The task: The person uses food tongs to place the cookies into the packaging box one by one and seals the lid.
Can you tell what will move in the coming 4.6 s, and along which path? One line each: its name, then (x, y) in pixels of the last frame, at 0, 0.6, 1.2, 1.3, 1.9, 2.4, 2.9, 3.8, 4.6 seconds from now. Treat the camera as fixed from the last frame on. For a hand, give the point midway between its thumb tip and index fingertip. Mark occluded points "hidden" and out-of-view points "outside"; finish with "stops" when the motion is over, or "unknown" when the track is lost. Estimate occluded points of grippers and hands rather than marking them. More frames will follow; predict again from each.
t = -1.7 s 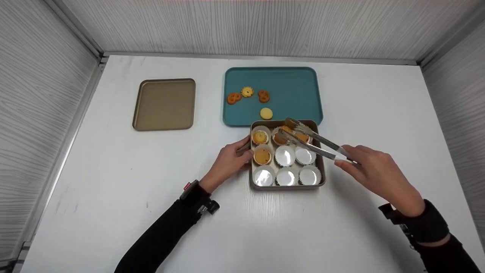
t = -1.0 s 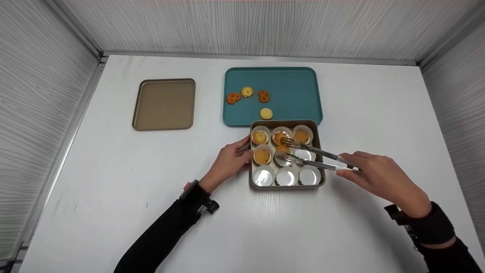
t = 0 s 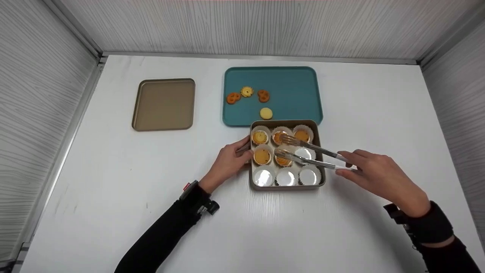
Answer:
metal food tongs: (321, 157) (320, 121) (303, 107) (302, 107) (300, 111) (307, 107) (311, 109) (319, 107) (330, 118)
round pale yellow cookie: (266, 113) (266, 113) (266, 113) (266, 113) (266, 113) (275, 104) (277, 102) (289, 93) (297, 101)
right hand: (335, 161) (333, 130) (314, 116) (314, 115) (307, 112) (313, 109) (317, 113) (326, 113) (344, 126)

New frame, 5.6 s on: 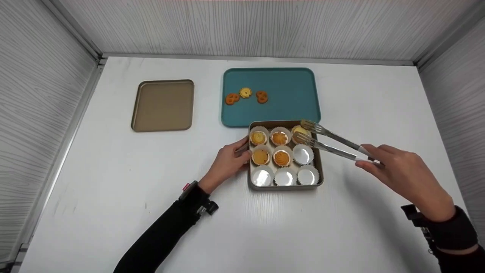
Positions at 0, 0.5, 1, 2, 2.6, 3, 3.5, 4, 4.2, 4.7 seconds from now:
metal food tongs: (340, 146) (345, 156) (345, 161) (345, 164) (329, 130) (307, 109) (290, 104) (296, 105) stops
round pale yellow cookie: (301, 133) (303, 144) (304, 149) (301, 156) stops
right hand: (356, 155) (360, 163) (359, 163) (356, 163) (339, 134) (316, 114) (297, 111) (301, 113) (300, 112) (299, 109)

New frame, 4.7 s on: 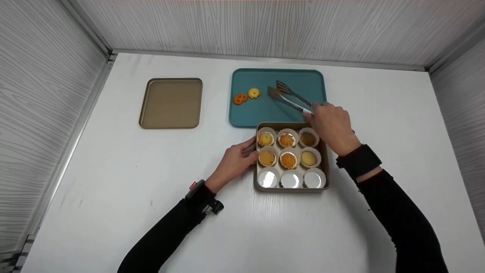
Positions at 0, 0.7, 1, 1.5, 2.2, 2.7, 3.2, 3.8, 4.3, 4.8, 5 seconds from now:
metal food tongs: (304, 105) (310, 102) (314, 106) (317, 118) (317, 151) (315, 175) (314, 179) (313, 176) (310, 137) (301, 110) (298, 106)
brown pretzel-shaped cookie: (275, 93) (282, 90) (288, 90) (286, 103) (278, 136) (269, 170) (268, 178) stops
right hand: (307, 111) (315, 113) (321, 117) (326, 130) (328, 158) (326, 176) (324, 180) (323, 176) (322, 143) (310, 115) (305, 112)

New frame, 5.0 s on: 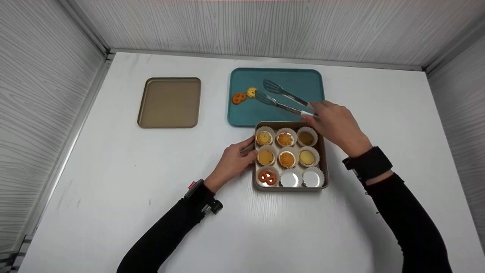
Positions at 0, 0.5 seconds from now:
right hand: (304, 111) (295, 107)

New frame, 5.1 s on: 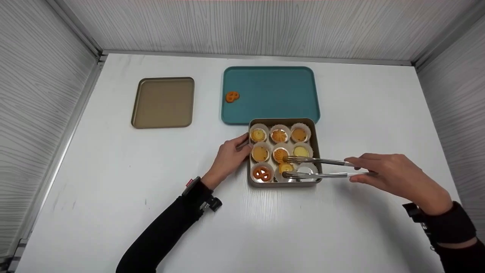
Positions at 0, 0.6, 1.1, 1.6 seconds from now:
metal food tongs: (333, 168) (332, 170) (328, 170) (322, 144)
right hand: (345, 169) (342, 168) (340, 169) (333, 147)

